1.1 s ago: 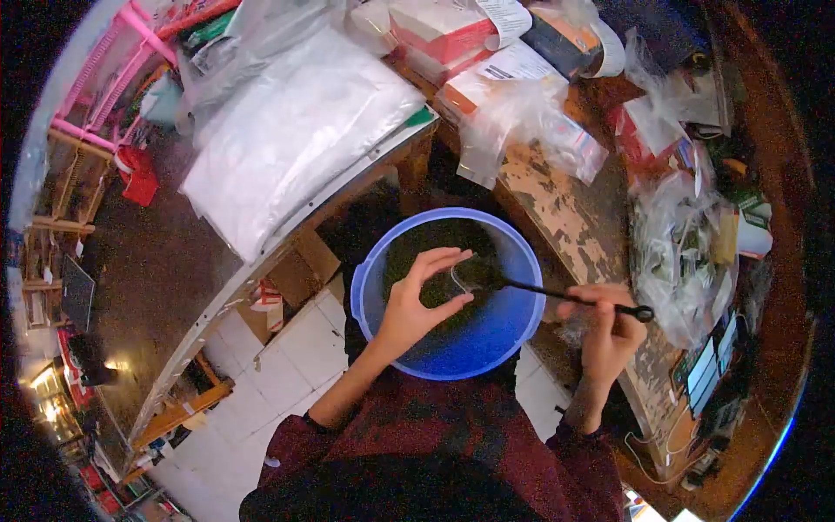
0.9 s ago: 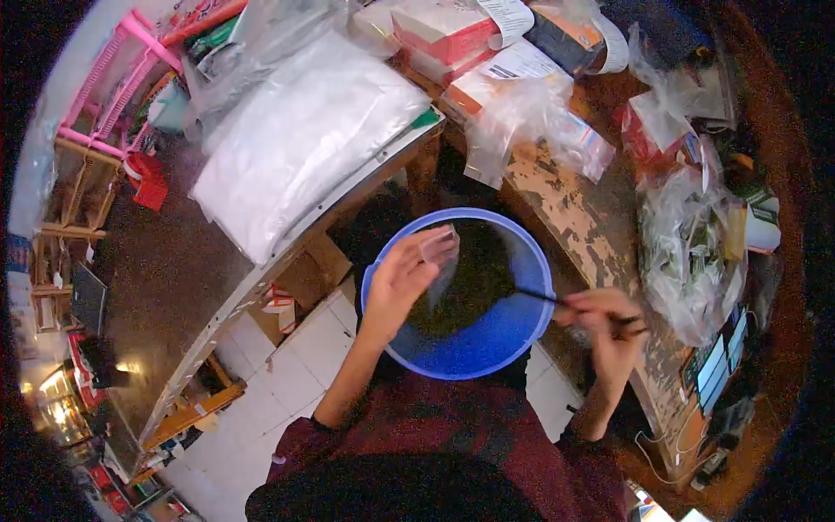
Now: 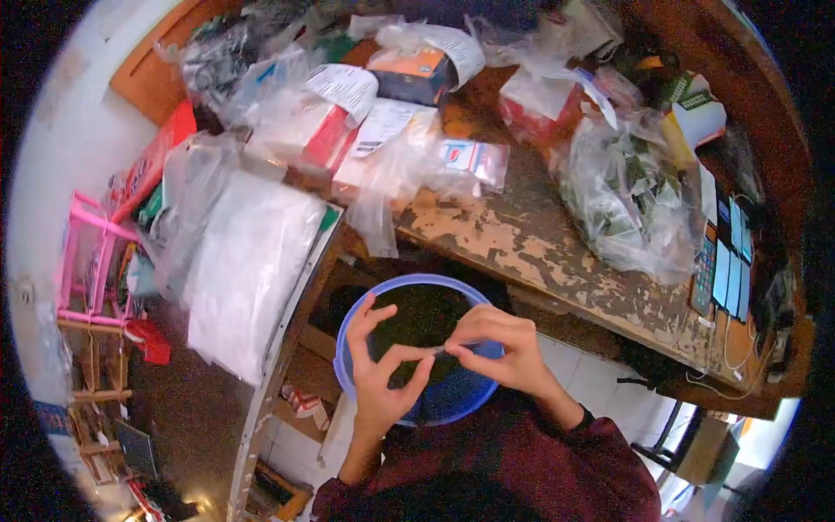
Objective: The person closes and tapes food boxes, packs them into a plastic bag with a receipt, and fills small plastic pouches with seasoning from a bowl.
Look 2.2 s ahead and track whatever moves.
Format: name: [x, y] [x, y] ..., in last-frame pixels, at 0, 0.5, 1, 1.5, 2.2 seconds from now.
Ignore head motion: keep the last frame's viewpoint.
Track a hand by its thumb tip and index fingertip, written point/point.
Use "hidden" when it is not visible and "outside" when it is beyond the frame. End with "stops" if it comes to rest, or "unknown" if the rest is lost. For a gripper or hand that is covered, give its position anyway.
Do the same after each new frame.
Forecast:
small clear seasoning pouch: [438, 354] [498, 335] [635, 223] hidden hidden
pack of empty zip pouches: [470, 163] [470, 163] [470, 163] [479, 167] [519, 199]
left hand: [425, 355]/[421, 353] [463, 339]/[460, 342] [516, 292]/[504, 230] [488, 196]/[500, 142] [517, 227]/[537, 176]
right hand: [455, 350]/[456, 341] [534, 325]/[538, 315] [628, 238]/[642, 213] [537, 242]/[550, 202] [555, 224]/[562, 224]

